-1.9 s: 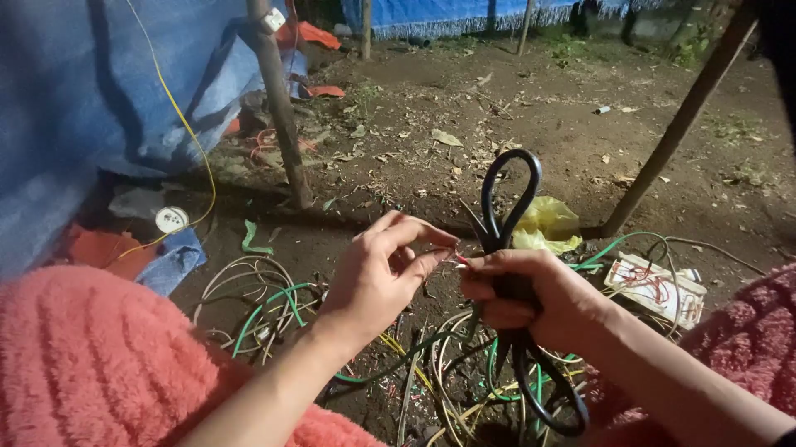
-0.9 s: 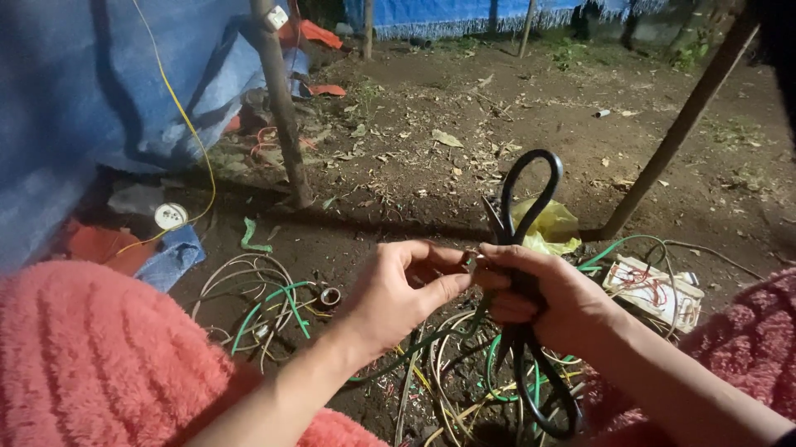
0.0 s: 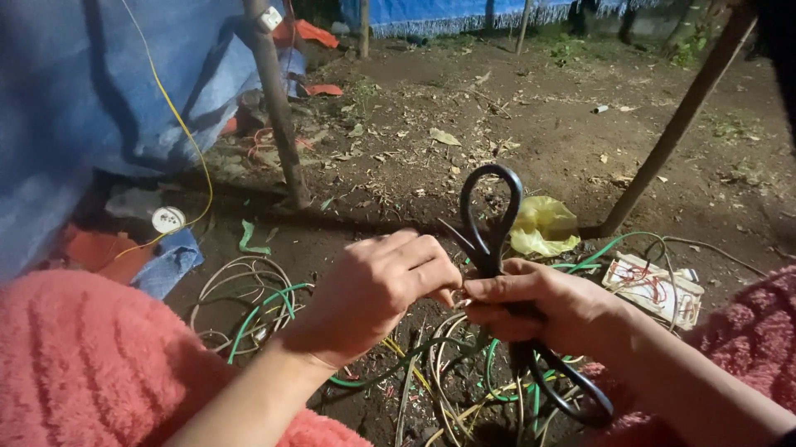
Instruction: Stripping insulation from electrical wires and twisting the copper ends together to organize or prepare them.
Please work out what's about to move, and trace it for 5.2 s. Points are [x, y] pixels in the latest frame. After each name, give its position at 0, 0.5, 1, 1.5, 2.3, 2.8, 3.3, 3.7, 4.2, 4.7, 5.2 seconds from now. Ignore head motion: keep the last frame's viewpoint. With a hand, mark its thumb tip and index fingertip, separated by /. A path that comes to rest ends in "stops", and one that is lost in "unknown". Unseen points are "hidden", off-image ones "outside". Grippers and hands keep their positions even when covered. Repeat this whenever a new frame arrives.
black loop-handled scissors bunch: [511, 298] [512, 313] [508, 316] [495, 309] [504, 304] [509, 297] stops
left hand: [456, 293]/[444, 282] [455, 293]/[445, 292] [436, 307]/[442, 307] [433, 306]/[435, 323] [442, 282]/[434, 309] [450, 245]/[447, 214] [458, 267]/[462, 208] [426, 279]/[431, 242] [430, 292]/[424, 264] [453, 264]/[453, 212] [434, 265]/[404, 241]
right hand: [473, 286]/[486, 308] [473, 317]/[477, 328] [468, 316]/[481, 329] [451, 321]/[449, 324] [451, 299]/[464, 312] [470, 273]/[474, 291] [477, 273]/[465, 289] [465, 283]/[473, 292] [456, 283]/[464, 301] [474, 271]/[482, 286] [461, 277]/[472, 294]

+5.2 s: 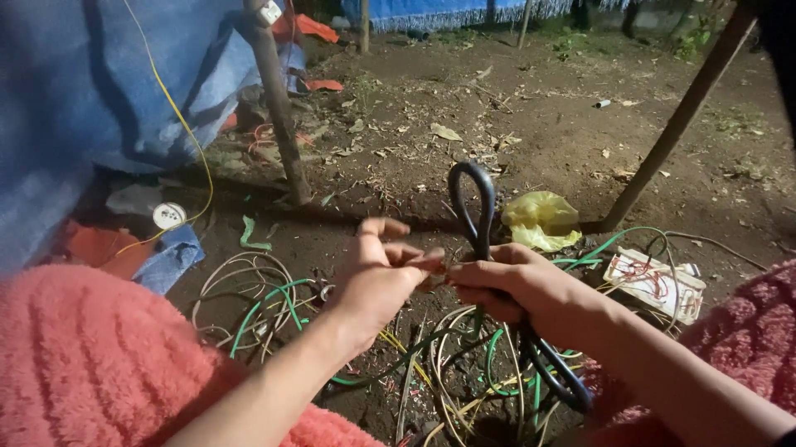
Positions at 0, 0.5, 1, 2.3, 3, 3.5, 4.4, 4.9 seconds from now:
green electrical cable: [429, 339] [429, 342] [430, 346] [432, 359] [433, 353] [430, 352] [429, 354] [436, 361]
left hand: [434, 260]/[404, 236] [420, 268]/[405, 266] [453, 245]/[443, 218] [450, 257]/[453, 208] [450, 255]/[431, 196] [440, 254]/[450, 192] [456, 262]/[453, 257] [473, 259]/[436, 210]
right hand: [461, 272]/[472, 290] [449, 273]/[451, 290] [476, 246]/[472, 260] [477, 249]/[469, 262] [477, 254]/[475, 262] [480, 258]/[481, 269] [472, 247]/[475, 266] [479, 236]/[479, 257]

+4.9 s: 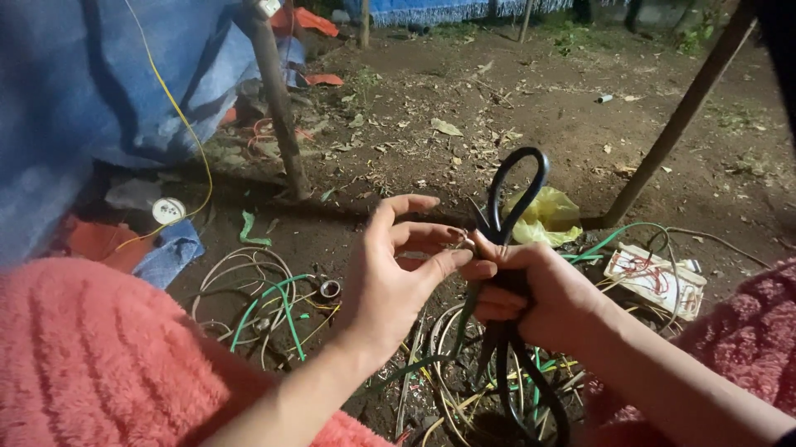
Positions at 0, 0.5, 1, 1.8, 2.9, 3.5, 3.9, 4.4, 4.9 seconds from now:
green electrical cable: [435, 358] [435, 324] [434, 318] [431, 318] [430, 319] [430, 318] [431, 320] stops
left hand: [472, 255]/[435, 205] [461, 257]/[435, 203] [454, 268]/[428, 215] [443, 253]/[430, 237] [441, 244]/[431, 232] [410, 227]/[412, 224] [446, 258]/[439, 247] [452, 247]/[443, 238] [414, 278]/[405, 244]
right hand: [478, 232]/[478, 252] [483, 248]/[482, 256] [473, 254]/[476, 266] [462, 271]/[460, 267] [460, 253]/[466, 270] [465, 256]/[469, 266] [461, 261]/[466, 275] [459, 268]/[469, 286] [452, 250]/[459, 266]

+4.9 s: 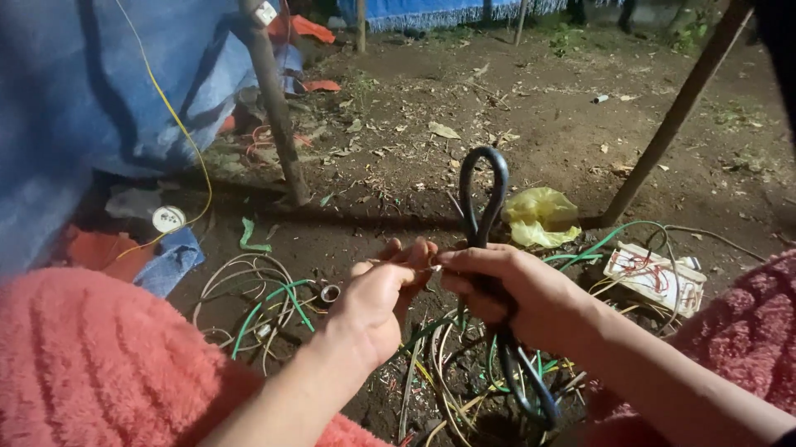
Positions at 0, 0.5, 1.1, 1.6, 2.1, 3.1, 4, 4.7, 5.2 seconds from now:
black loop-handled scissors bunch: [495, 291] [500, 296] [505, 308] [499, 294] [508, 296] [500, 301] stops
green electrical cable: [427, 330] [429, 350] [434, 340] [429, 353] [428, 346] stops
left hand: [412, 283]/[403, 249] [423, 279]/[422, 267] [428, 300]/[426, 305] [419, 289]/[416, 251] [437, 271]/[432, 267] [418, 288]/[406, 271] [441, 294]/[446, 308] [447, 271]/[451, 301] [442, 273]/[438, 299]
right hand: [449, 255]/[456, 271] [466, 266]/[457, 279] [449, 298]/[460, 306] [462, 266]/[467, 277] [461, 275]/[475, 295] [450, 270]/[464, 291] [450, 294]/[480, 315] [452, 278]/[466, 294] [453, 286]/[471, 306]

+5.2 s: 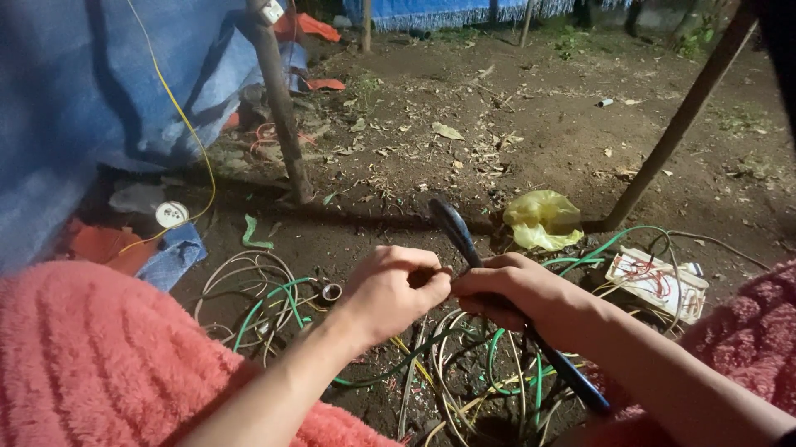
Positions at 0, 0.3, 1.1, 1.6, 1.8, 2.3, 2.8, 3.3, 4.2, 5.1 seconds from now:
black loop-handled scissors bunch: [507, 303] [506, 299] [510, 283] [498, 286] [498, 286] [501, 284] [504, 286] stops
green electrical cable: [429, 341] [428, 344] [436, 334] [430, 349] [430, 351] [430, 341] [434, 352] [438, 361] [433, 342] [434, 338]
left hand: [445, 273]/[441, 299] [444, 267]/[444, 289] [445, 232]/[446, 198] [432, 245]/[422, 207] [432, 234]/[428, 192] [426, 240]/[427, 194] [440, 235]/[443, 229] [440, 239]/[445, 237] [463, 249]/[455, 201] [448, 252]/[433, 201]
right hand: [456, 287]/[474, 306] [460, 278]/[469, 296] [482, 251]/[469, 260] [483, 251]/[461, 246] [482, 251]/[458, 244] [478, 247]/[469, 255] [479, 247]/[474, 258] [480, 251]/[461, 254] [504, 247]/[480, 243] [489, 251]/[485, 266]

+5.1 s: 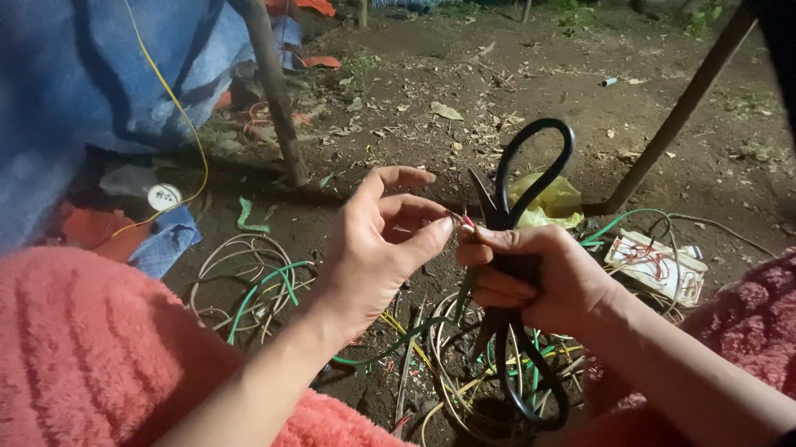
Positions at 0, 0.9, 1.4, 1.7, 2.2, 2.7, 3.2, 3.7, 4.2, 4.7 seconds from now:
black loop-handled scissors bunch: [510, 266] [523, 257] [538, 266] [524, 263] [496, 284] [489, 294] [482, 294] [489, 271] [490, 296] [477, 303]
green electrical cable: [430, 323] [462, 286] [377, 285] [395, 292] [356, 310] [346, 313] [347, 317] [365, 317] [362, 316] [357, 319]
left hand: [446, 234]/[431, 180] [470, 267]/[490, 277] [402, 196]/[421, 200] [401, 192]/[415, 189] [407, 231]/[417, 216] [405, 234]/[416, 223] [406, 230]/[407, 220] [396, 231]/[410, 229] [400, 228]/[413, 229] [386, 234]/[403, 234]
right hand: [489, 233]/[485, 249] [502, 211]/[477, 217] [518, 199]/[504, 240] [508, 204]/[494, 226] [458, 244]/[453, 173] [445, 264]/[421, 204] [445, 260]/[412, 219] [481, 221]/[442, 218] [450, 262]/[420, 211] [438, 277]/[412, 214]

